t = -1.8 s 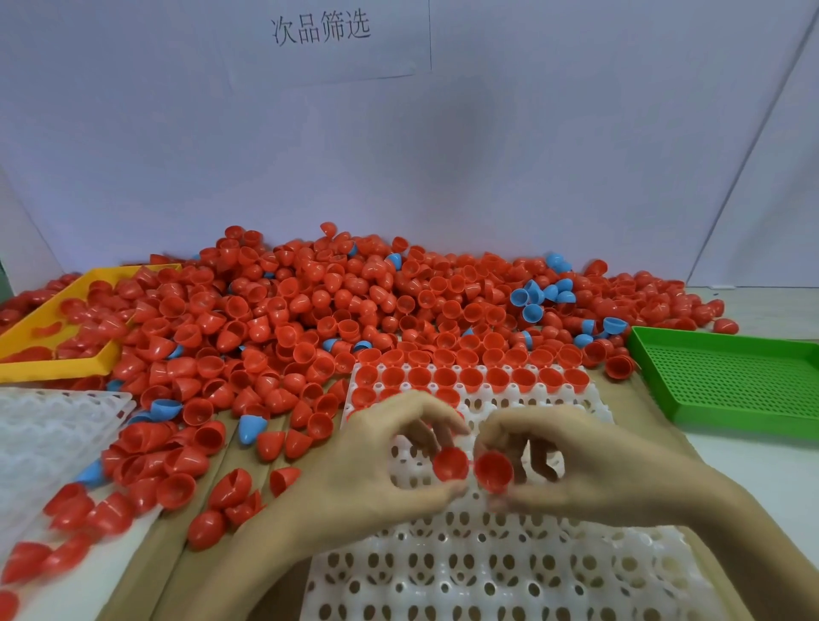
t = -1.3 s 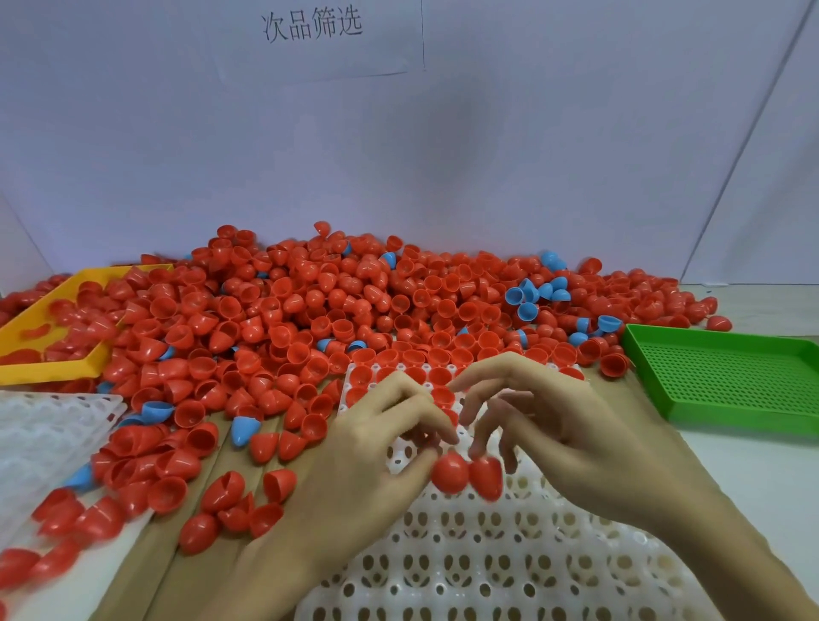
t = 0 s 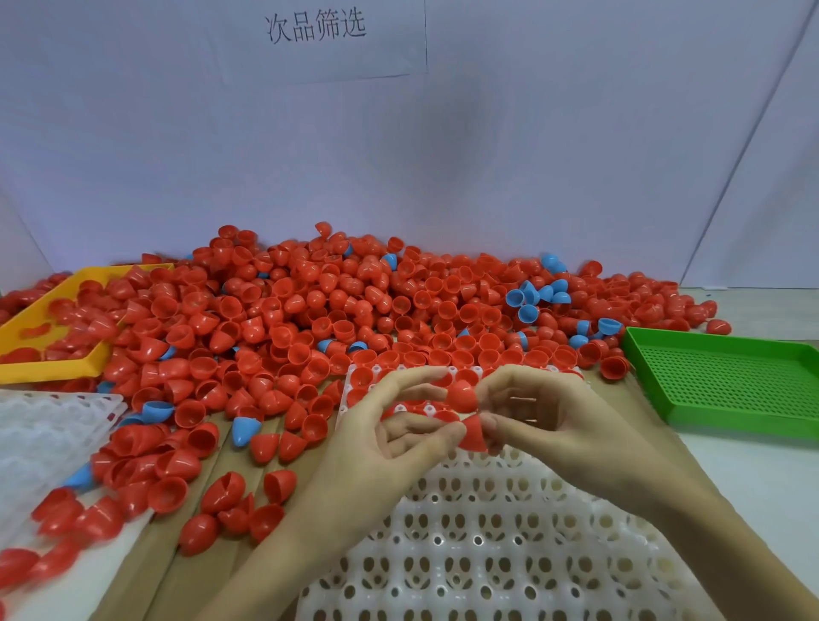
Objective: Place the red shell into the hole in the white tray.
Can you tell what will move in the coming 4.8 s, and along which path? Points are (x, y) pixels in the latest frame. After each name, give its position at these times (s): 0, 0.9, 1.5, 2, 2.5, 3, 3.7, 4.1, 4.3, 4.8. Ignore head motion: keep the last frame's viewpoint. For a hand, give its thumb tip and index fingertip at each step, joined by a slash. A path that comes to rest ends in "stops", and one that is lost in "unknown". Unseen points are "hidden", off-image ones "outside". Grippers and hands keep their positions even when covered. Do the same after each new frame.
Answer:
red plastic shell: hidden hidden hidden (386, 305) (445, 402) (450, 388) (450, 390) (458, 411) (445, 399) (471, 403)
red plastic shell: hidden hidden hidden hidden (480, 388) (496, 386) (489, 389) (499, 401) (472, 368) (490, 407)
left hand: (458, 432)/(450, 375) (433, 382)/(436, 389) (383, 305)/(381, 284) (395, 316)/(397, 290) (469, 391)/(474, 373) (472, 406)/(468, 354) (458, 385)/(449, 382) (485, 421)/(484, 394) (446, 380)/(458, 390) (481, 403)/(480, 401)
right hand: (480, 419)/(469, 405) (485, 410)/(470, 405) (499, 392)/(480, 394) (503, 389)/(483, 387) (483, 408)/(471, 370) (485, 413)/(497, 376) (492, 385)/(492, 396) (506, 360)/(488, 421) (509, 371)/(473, 385) (496, 403)/(491, 389)

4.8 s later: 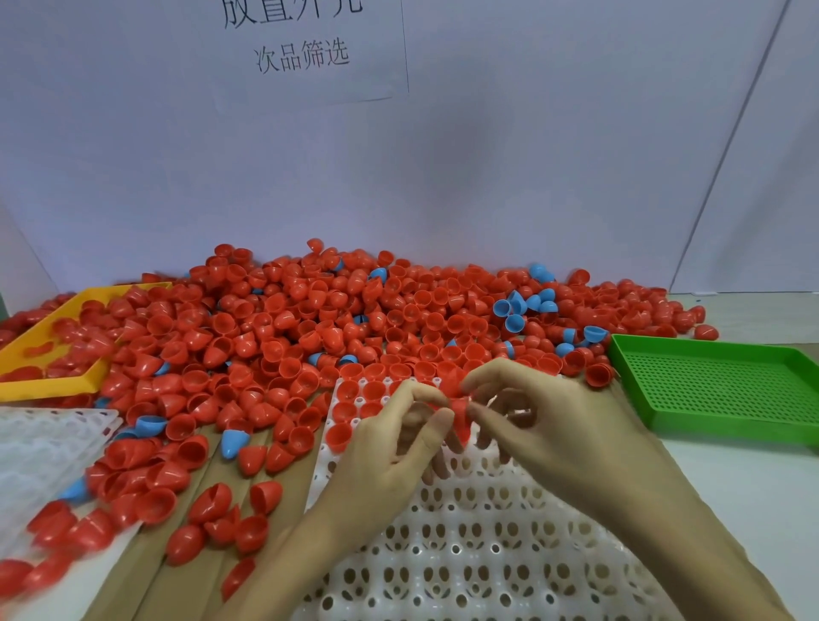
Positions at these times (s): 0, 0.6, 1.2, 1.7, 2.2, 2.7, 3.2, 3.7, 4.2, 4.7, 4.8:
red plastic shell: (450, 412) (480, 410) stops
red plastic shell: (463, 416) (487, 432) stops
red plastic shell: hidden hidden hidden hidden (439, 399) (434, 411) (426, 402) (429, 410) (435, 411) (437, 418) (441, 422)
red plastic shell: hidden hidden hidden hidden (466, 397) (467, 402) (461, 401) (455, 403) (471, 410) (467, 401) (471, 415)
left hand: (452, 412)/(455, 410) (474, 458)/(461, 471) (443, 356)/(442, 375) (414, 324)/(404, 310) (455, 413)/(442, 392) (445, 426)/(436, 395) (441, 420)/(428, 386) (445, 425)/(438, 394) (439, 415)/(448, 422) (447, 420)/(448, 388) (446, 426)/(457, 402)
right hand: (471, 412)/(464, 398) (485, 420)/(476, 412) (484, 400)/(480, 408) (488, 391)/(481, 396) (479, 385)/(475, 339) (460, 415)/(452, 388) (465, 423)/(448, 378) (456, 425)/(448, 388) (486, 372)/(471, 431) (462, 401)/(450, 392) (467, 397)/(456, 392)

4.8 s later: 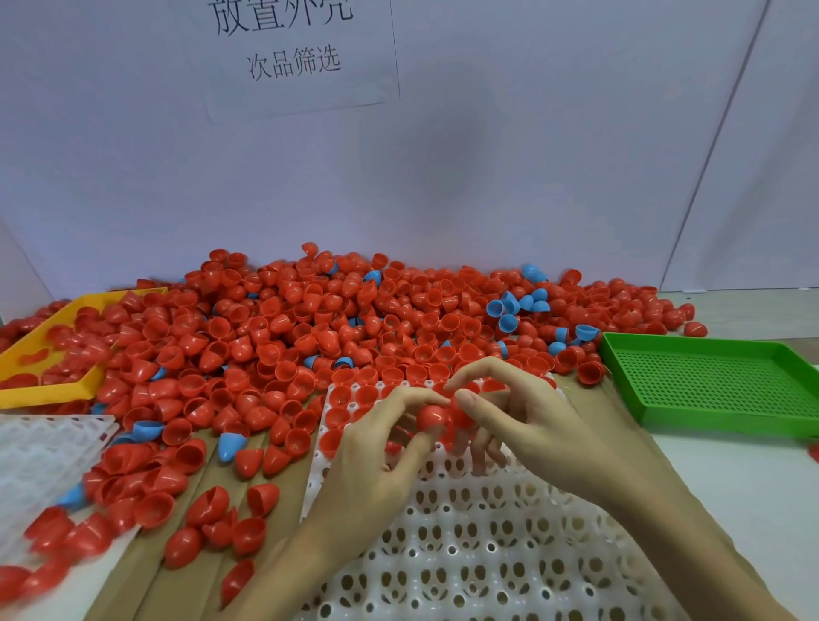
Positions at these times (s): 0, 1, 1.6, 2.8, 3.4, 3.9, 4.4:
red plastic shell: (434, 420) hidden (499, 407) stops
red plastic shell: (463, 412) (479, 399) (509, 431) stops
red plastic shell: hidden hidden hidden hidden (445, 411) (430, 407) (430, 399)
red plastic shell: hidden hidden hidden hidden (477, 395) (466, 407) (461, 405)
left hand: (439, 424)/(450, 400) (468, 457)/(458, 421) (471, 471)/(460, 476) (438, 322)/(439, 323) (458, 422)/(454, 408) (446, 419)/(440, 389) (439, 406)/(436, 391)
right hand: (459, 395)/(449, 391) (482, 400)/(474, 388) (506, 415)/(500, 411) (505, 383)/(496, 387) (470, 407)/(453, 379) (457, 431)/(450, 394) (464, 398)/(455, 404)

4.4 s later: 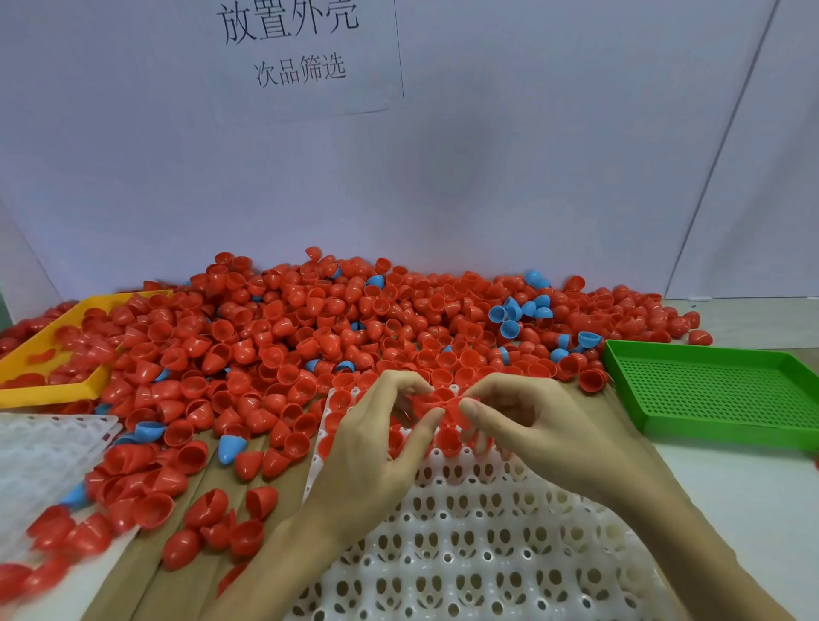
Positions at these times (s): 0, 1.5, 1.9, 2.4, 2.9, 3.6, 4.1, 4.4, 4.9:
red plastic shell: (429, 405) (531, 404) (526, 409) hidden hidden hidden hidden hidden hidden
red plastic shell: (459, 411) (530, 430) (537, 437) stops
red plastic shell: hidden hidden hidden hidden (440, 335) (445, 405) (438, 408) (445, 406) (437, 401)
left hand: (438, 412)/(435, 397) (419, 399)/(424, 451) (432, 410)/(426, 458) (444, 411)/(433, 456) (452, 342)/(451, 335) (445, 403)/(453, 396) (444, 420)/(438, 398) (453, 419)/(444, 396) (449, 410)/(439, 385)
right hand: (462, 405)/(454, 411) (533, 398)/(519, 392) (527, 400)/(511, 390) (501, 399)/(497, 396) (485, 405)/(480, 388) (469, 409)/(459, 387) (463, 415)/(454, 393) (468, 410)/(456, 371) (462, 415)/(456, 385)

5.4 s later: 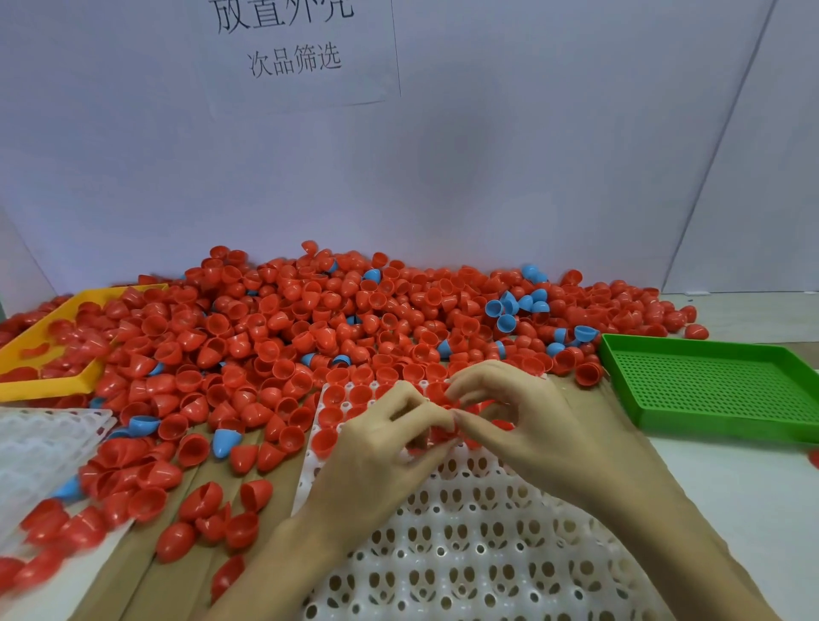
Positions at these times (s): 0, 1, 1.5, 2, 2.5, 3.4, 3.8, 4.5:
red plastic shell: (480, 398) (556, 404) hidden hidden hidden hidden hidden hidden
red plastic shell: (499, 399) (563, 428) stops
red plastic shell: hidden hidden hidden (419, 417) (415, 431) stops
left hand: (454, 437)/(452, 419) (471, 464)/(455, 469) (485, 347)/(472, 375) (457, 393)/(441, 388) (408, 438)/(419, 432) (419, 321)/(413, 320) (379, 309)/(376, 308) (439, 421)/(434, 374)
right hand: (452, 415)/(446, 400) (539, 401)/(539, 395) (528, 391)/(525, 393) (524, 381)/(519, 384) (523, 385)/(518, 390) (516, 390)/(510, 398) (512, 395)/(503, 399) (460, 412)/(450, 365)

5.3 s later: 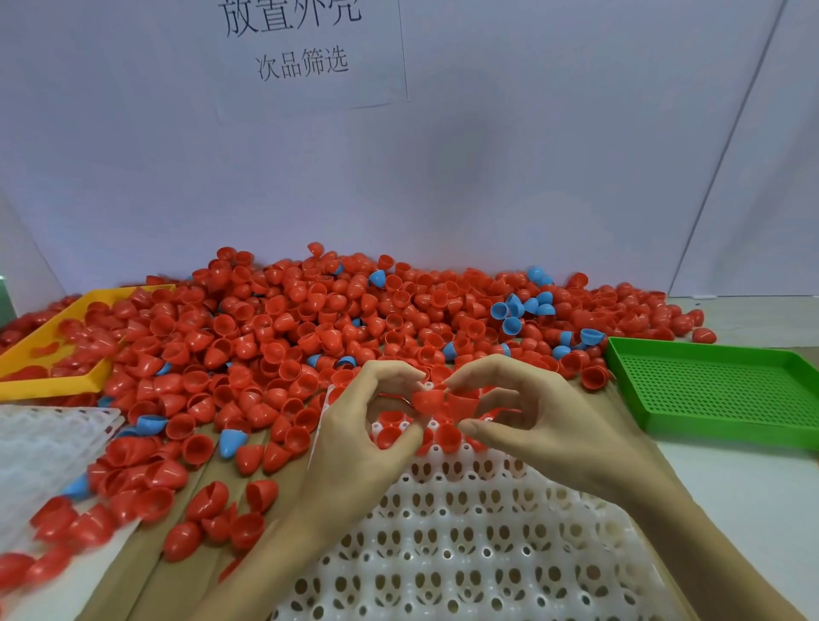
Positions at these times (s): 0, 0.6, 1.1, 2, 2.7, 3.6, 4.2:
red plastic shell: (429, 402) (438, 409) (425, 415) (323, 469) (348, 432) stops
red plastic shell: (461, 405) (463, 393) (456, 431) (316, 500) (342, 458) stops
left hand: (430, 416)/(423, 375) (448, 421)/(443, 392) (427, 402)/(421, 386) (327, 486)/(326, 474) (354, 428)/(346, 415) (329, 364)/(331, 373) (370, 302)/(374, 298)
right hand: (463, 429)/(451, 390) (458, 410)/(452, 392) (447, 429)/(439, 422) (440, 443)/(422, 453) (431, 454)/(427, 460) (482, 364)/(474, 387) (496, 382)/(492, 410)

